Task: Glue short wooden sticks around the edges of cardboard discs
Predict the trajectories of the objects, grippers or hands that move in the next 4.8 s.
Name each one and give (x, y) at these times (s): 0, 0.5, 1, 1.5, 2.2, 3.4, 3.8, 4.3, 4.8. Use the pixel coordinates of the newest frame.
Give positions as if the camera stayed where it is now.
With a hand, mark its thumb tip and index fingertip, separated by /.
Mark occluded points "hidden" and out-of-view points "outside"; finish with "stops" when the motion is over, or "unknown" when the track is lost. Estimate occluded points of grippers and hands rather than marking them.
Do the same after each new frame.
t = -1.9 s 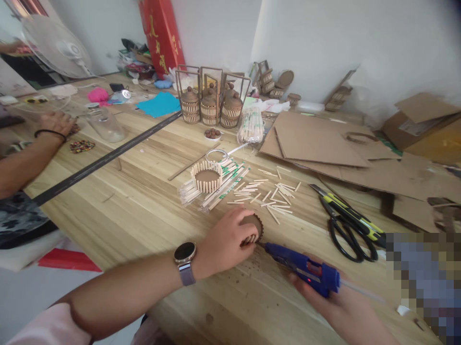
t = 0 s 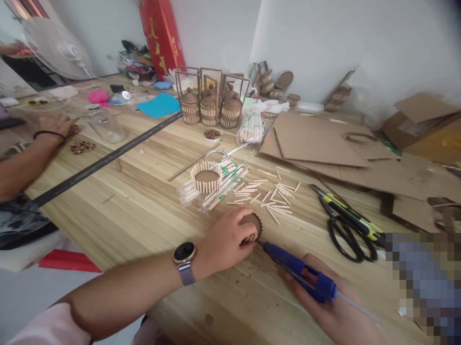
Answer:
blue hot glue gun: (303, 271) (319, 255) (335, 239) (331, 239) (338, 242) stops
short wooden stick: (273, 215) (273, 215) (273, 215) (273, 215) (275, 214) (273, 235) (266, 241) (261, 240) (260, 239)

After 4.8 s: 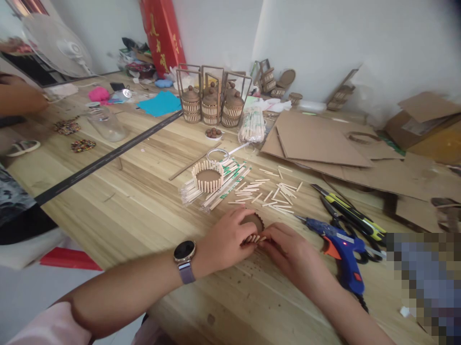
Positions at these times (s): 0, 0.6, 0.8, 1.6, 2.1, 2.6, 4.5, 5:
blue hot glue gun: (340, 242) (340, 242) (340, 242) (340, 242) (340, 242) (340, 242) (332, 240) (331, 248)
left hand: (253, 241)/(254, 240) (250, 241)/(257, 234) (250, 241)/(257, 234) (248, 239)/(255, 229) (250, 241)/(255, 230) (249, 241)/(256, 231) (254, 239)/(257, 209) (254, 241)/(260, 213)
right hand: (263, 238)/(259, 246) (261, 238)/(258, 244) (261, 238)/(258, 244) (259, 238)/(257, 244) (262, 238)/(256, 239) (263, 235)/(257, 236) (326, 255)/(345, 254) (319, 260)/(315, 264)

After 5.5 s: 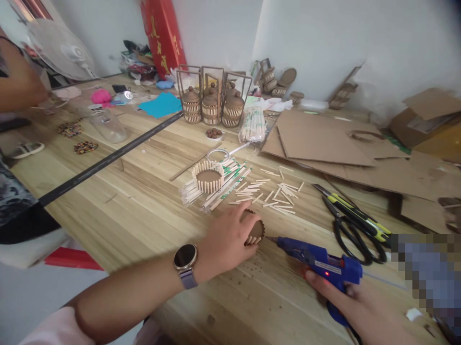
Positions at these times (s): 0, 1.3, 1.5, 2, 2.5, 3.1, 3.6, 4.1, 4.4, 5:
blue hot glue gun: (321, 264) (309, 268) (310, 269) (310, 269) (309, 269) (309, 269) (309, 269) (314, 272) (327, 258) (334, 250)
right hand: (303, 268)/(298, 262) (296, 275)/(289, 267) (296, 276)/(288, 267) (296, 276)/(287, 268) (295, 274)/(288, 267) (295, 274)/(288, 269) (296, 272)/(291, 268) (295, 270)/(293, 273) (307, 258)/(308, 261) (325, 251)/(331, 272)

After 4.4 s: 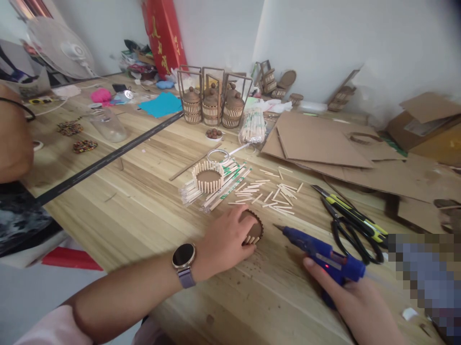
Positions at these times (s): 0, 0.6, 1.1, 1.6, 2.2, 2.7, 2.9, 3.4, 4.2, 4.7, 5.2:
blue hot glue gun: (326, 258) (332, 250) (332, 256) (332, 249) stops
short wooden stick: (270, 204) (270, 204) (270, 204) hidden hidden (262, 207) (273, 210) (266, 239) (260, 239) stops
right hand: (305, 258)/(306, 261) (324, 251)/(329, 272) (320, 241)/(320, 248) (271, 204)/(267, 204) (271, 207)/(263, 209) (267, 206)/(264, 210) (266, 209)/(263, 211) (269, 237)/(265, 244) (263, 239)/(258, 246) stops

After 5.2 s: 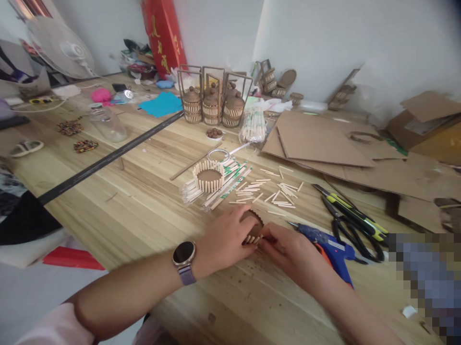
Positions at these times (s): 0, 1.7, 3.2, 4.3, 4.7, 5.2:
blue hot glue gun: (333, 247) (333, 247) (317, 259) (306, 264) stops
left hand: (254, 242)/(257, 227) (248, 245)/(259, 220) (249, 236)/(257, 206) stops

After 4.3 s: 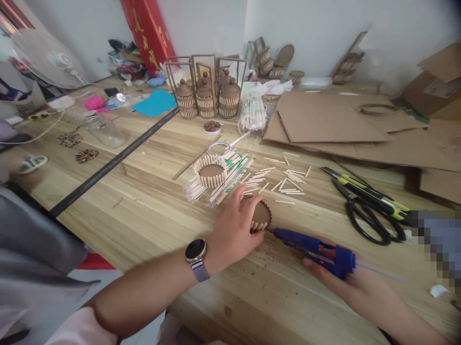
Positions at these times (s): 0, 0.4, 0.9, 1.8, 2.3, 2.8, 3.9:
blue hot glue gun: (321, 252) (321, 252) (321, 253) (328, 249) (317, 261) (309, 269) (309, 269)
right hand: (306, 261)/(301, 254) (304, 260)/(299, 255) (305, 257)/(300, 257) (306, 253)/(299, 245) (310, 271)/(327, 301) (313, 241)/(323, 258) (298, 201)/(292, 205)

